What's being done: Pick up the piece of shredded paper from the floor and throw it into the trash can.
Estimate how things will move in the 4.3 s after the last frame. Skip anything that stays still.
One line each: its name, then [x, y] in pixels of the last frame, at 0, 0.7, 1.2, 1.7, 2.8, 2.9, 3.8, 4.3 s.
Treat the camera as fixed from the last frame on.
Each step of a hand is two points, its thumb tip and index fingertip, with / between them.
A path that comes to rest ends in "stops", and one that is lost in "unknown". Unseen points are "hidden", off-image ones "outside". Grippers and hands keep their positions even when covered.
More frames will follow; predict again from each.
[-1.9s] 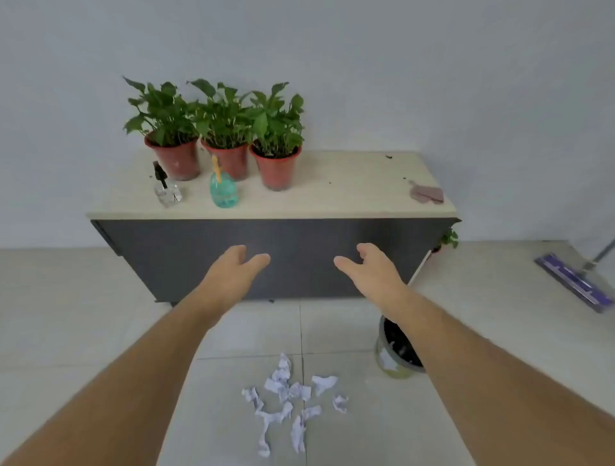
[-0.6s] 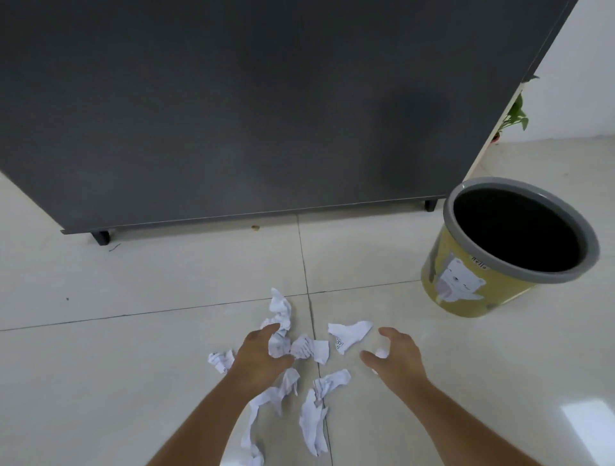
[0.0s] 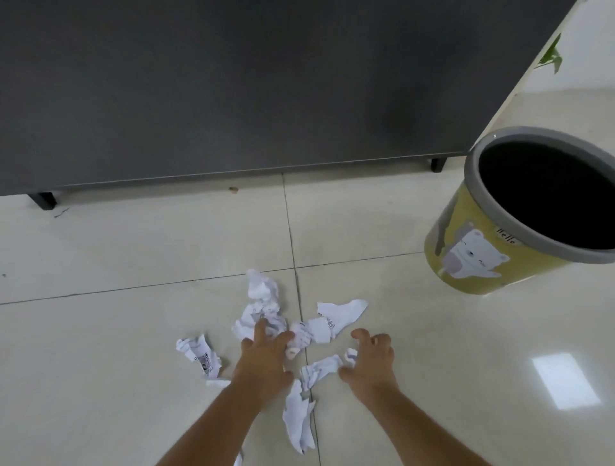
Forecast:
bunch of crumpled white paper: [269, 315] [282, 324] [276, 265] [339, 12] outside outside hidden hidden
small crumpled paper ball: [351, 356] [309, 357] [348, 314] [529, 105] outside outside hidden hidden
short folded paper scrap: [322, 369] [325, 340] [326, 320] [385, 204] [426, 311] [426, 311] [426, 311] [411, 308]
left hand: [290, 368]/[294, 332] [287, 378]/[295, 380] [289, 320]/[299, 317] [374, 135]/[394, 129] outside outside [435, 194]/[422, 167] [309, 342]/[300, 299]
right hand: [343, 368]/[352, 335] [299, 366]/[300, 356] [342, 319]/[337, 313] [453, 147]/[458, 122] outside outside [531, 173]/[540, 154] [395, 321]/[419, 293]

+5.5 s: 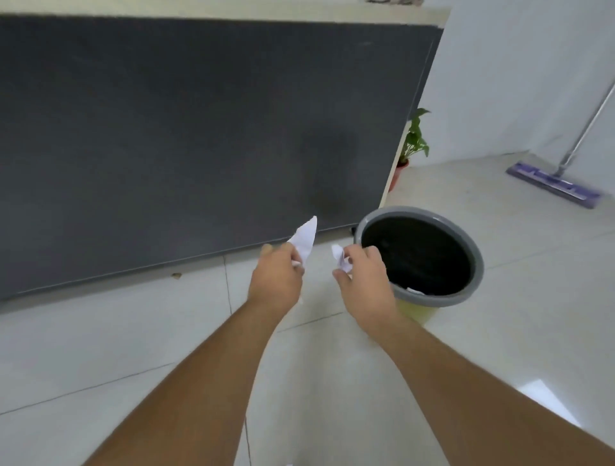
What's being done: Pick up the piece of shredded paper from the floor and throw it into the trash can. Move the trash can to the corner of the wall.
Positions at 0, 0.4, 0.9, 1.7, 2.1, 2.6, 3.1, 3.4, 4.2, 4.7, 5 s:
triangular white paper scrap: [304, 239] [413, 170] [419, 197] hidden hidden hidden hidden hidden hidden hidden hidden
long torn white paper piece: outside outside outside outside outside outside [296, 339] [370, 217] [449, 203] hidden hidden
crumpled paper scrap with black print: outside outside outside outside outside outside [158, 338] [236, 189] [365, 174] hidden hidden
twisted white paper strip: hidden hidden hidden outside outside outside [209, 350] [296, 200] [417, 191] hidden hidden
short folded paper scrap: [341, 258] [462, 185] [454, 215] hidden hidden hidden hidden hidden hidden hidden hidden
left hand: [291, 264]/[299, 269] [403, 195]/[408, 199] [425, 228]/[419, 211] [184, 454]/[168, 386] outside outside [212, 350]/[216, 350] [286, 219]/[288, 221] [401, 206]/[391, 202] [424, 249]/[417, 213] [388, 239]/[376, 217]
right hand: [336, 268]/[339, 257] [455, 192]/[465, 174] [442, 223]/[456, 205] [260, 402]/[274, 366] outside outside [292, 354]/[291, 336] [359, 231]/[363, 212] [439, 210]/[451, 187] [442, 248]/[455, 214] [451, 251]/[464, 230]

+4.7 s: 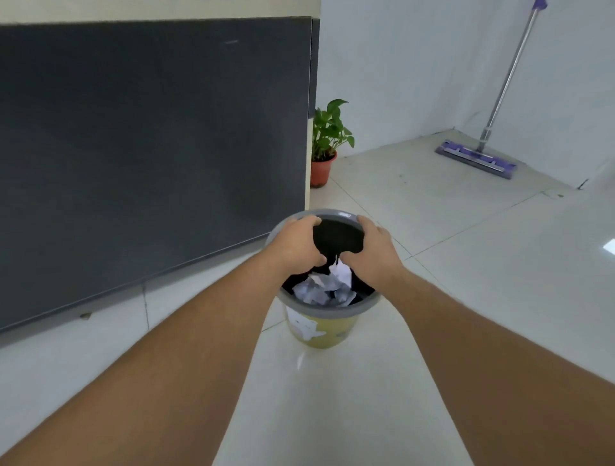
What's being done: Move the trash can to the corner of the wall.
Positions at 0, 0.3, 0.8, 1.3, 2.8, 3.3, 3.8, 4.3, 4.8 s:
yellow trash can with gray rim: [325, 279] [324, 277] [328, 277] [311, 236] hidden hidden hidden outside outside
left hand: [324, 259]/[318, 218] [288, 252]/[277, 228] [291, 287]/[279, 268] [239, 239]/[227, 216] unknown
right hand: [344, 255]/[356, 215] [355, 255]/[369, 229] [373, 289]/[387, 268] [382, 238]/[393, 212] unknown

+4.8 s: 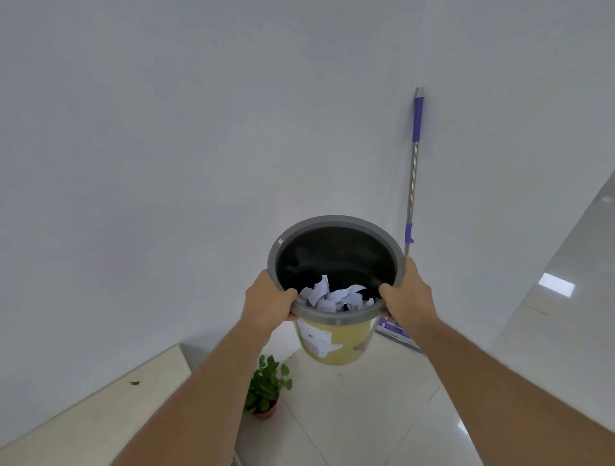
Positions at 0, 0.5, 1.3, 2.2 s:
yellow trash can with gray rim: [335, 288] [334, 326] [330, 419] [325, 436]
left hand: [297, 293]/[295, 279] [307, 332]/[295, 319] [309, 431]/[304, 416] [305, 450]/[300, 433]
right hand: [383, 289]/[393, 264] [377, 336]/[381, 312] [359, 431]/[361, 413] [350, 452]/[355, 432]

